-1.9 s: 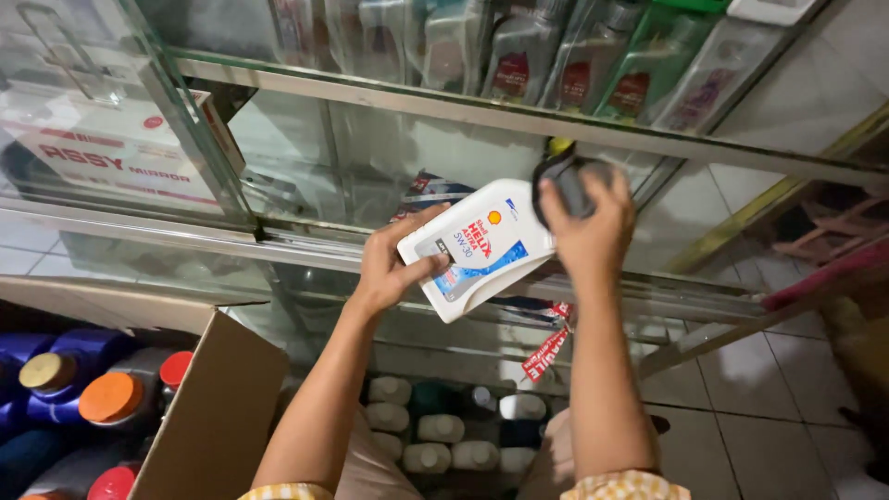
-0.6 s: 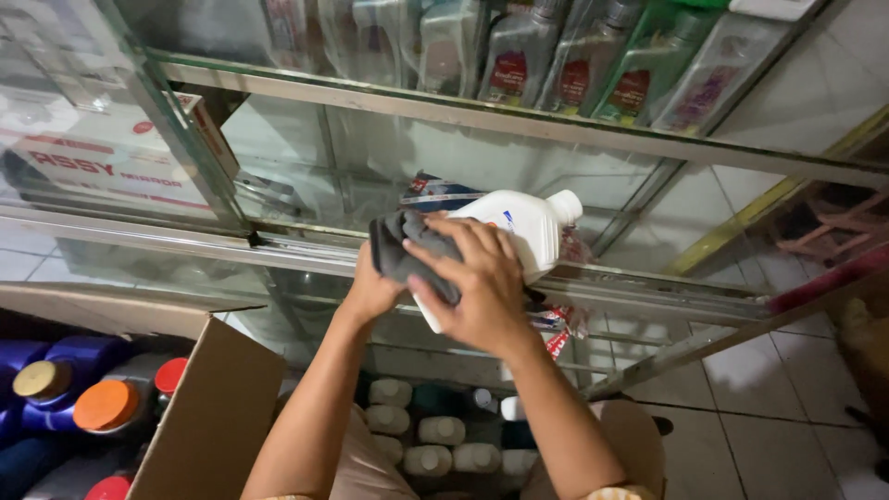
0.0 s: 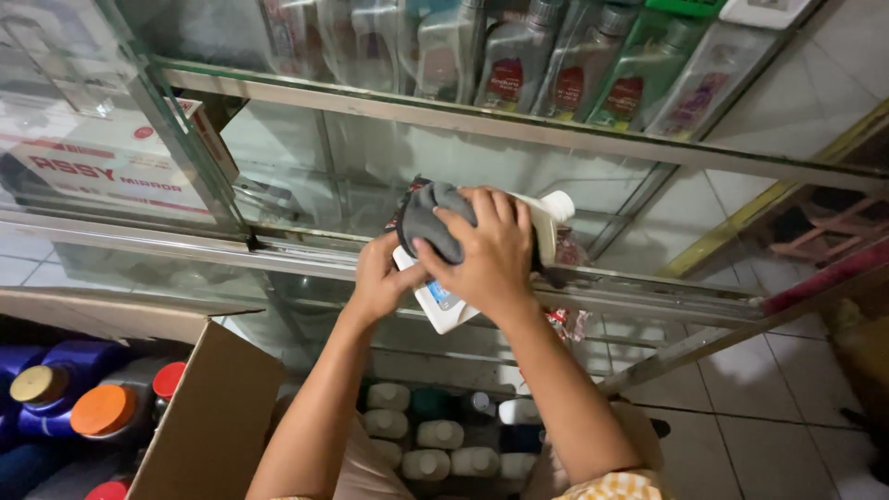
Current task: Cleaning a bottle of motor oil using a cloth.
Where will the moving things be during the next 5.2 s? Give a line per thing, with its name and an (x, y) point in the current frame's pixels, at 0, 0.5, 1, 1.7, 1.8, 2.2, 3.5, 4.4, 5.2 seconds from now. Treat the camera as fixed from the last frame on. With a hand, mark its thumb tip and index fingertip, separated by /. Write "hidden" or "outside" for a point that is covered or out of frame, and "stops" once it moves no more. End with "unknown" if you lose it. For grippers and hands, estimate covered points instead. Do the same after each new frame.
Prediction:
white Shell Helix motor oil bottle: (479, 257) (470, 257) (479, 249) (463, 253) (465, 252) (472, 243) (457, 247) (460, 236) (464, 241)
dark gray cloth: (438, 222) (530, 222) (439, 242) (491, 187) (499, 188) (470, 253) (480, 214) (500, 170) (538, 173)
left hand: (439, 272)/(438, 228) (439, 264)/(439, 225) (428, 265)/(430, 237) (439, 254)/(436, 217) (441, 253)/(437, 218) (434, 251)/(432, 220) (435, 245)/(430, 208) stops
right hand: (439, 226)/(465, 205) (496, 241)/(542, 213) (426, 275)/(433, 236) (472, 209)/(483, 185) (482, 210)/(494, 190) (463, 278)/(468, 247) (465, 236)/(482, 226) (487, 187)/(506, 186) (521, 174)/(539, 178)

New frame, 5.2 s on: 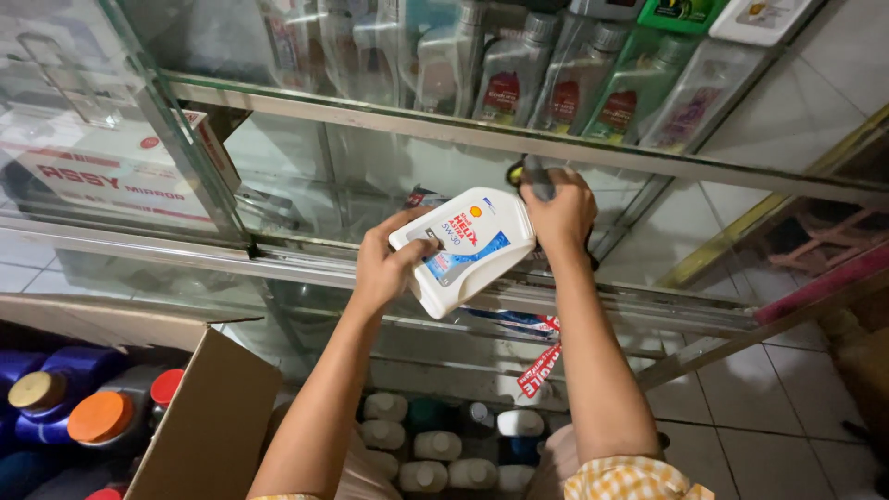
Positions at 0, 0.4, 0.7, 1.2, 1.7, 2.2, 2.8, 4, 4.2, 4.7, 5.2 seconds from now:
white Shell Helix motor oil bottle: (468, 247) (461, 260) (461, 252) (464, 260) (467, 251) (463, 248) (462, 249) (458, 228) (453, 219) stops
dark gray cloth: (540, 182) (461, 199) (519, 189) (485, 194) (530, 186) (514, 221) (522, 208) (493, 247) (496, 242) (483, 242) (485, 242)
left hand: (437, 250)/(436, 214) (438, 255)/(439, 228) (437, 252)/(434, 221) (434, 247)/(405, 204) (433, 244)/(422, 208) (438, 244)/(434, 211) (436, 255)/(441, 214) (449, 232)/(426, 230) (456, 237)/(428, 233) (439, 233)/(425, 241) (442, 235)/(425, 240)
right hand: (523, 183)/(541, 187) (440, 213)/(459, 208) (434, 190)/(467, 193) (406, 216)/(434, 214) (516, 187)/(534, 195) (485, 238)/(502, 232) (488, 233)/(515, 205) (471, 292)/(480, 267) (467, 282)/(487, 260) (453, 280)/(467, 259) (457, 280)/(469, 262)

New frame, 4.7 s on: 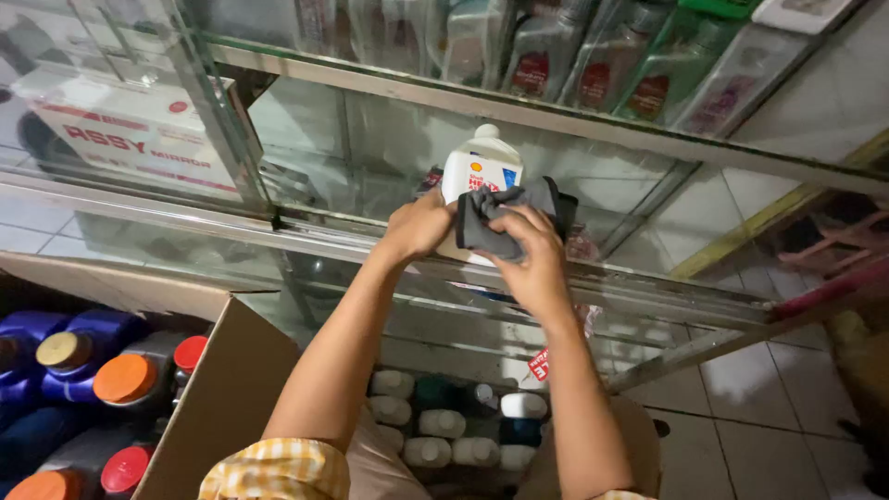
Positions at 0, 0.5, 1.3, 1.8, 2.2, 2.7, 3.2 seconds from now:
white Shell Helix motor oil bottle: (479, 189) (481, 189) (473, 178) (469, 176) (475, 188) (486, 192) (496, 152)
dark gray cloth: (507, 217) (509, 217) (522, 237) (529, 227) (527, 238) (521, 149) (509, 215)
left hand: (462, 206)/(446, 214) (465, 209)/(446, 214) (460, 198)/(437, 210) (471, 197)/(443, 208) (465, 210)/(445, 196) (471, 224)/(452, 185) (454, 225)/(447, 181)
right hand: (474, 253)/(491, 233) (478, 254)/(492, 236) (455, 266)/(468, 227) (502, 248)/(509, 208) (504, 257)/(514, 225) (533, 141)/(532, 138) (468, 241)/(472, 190)

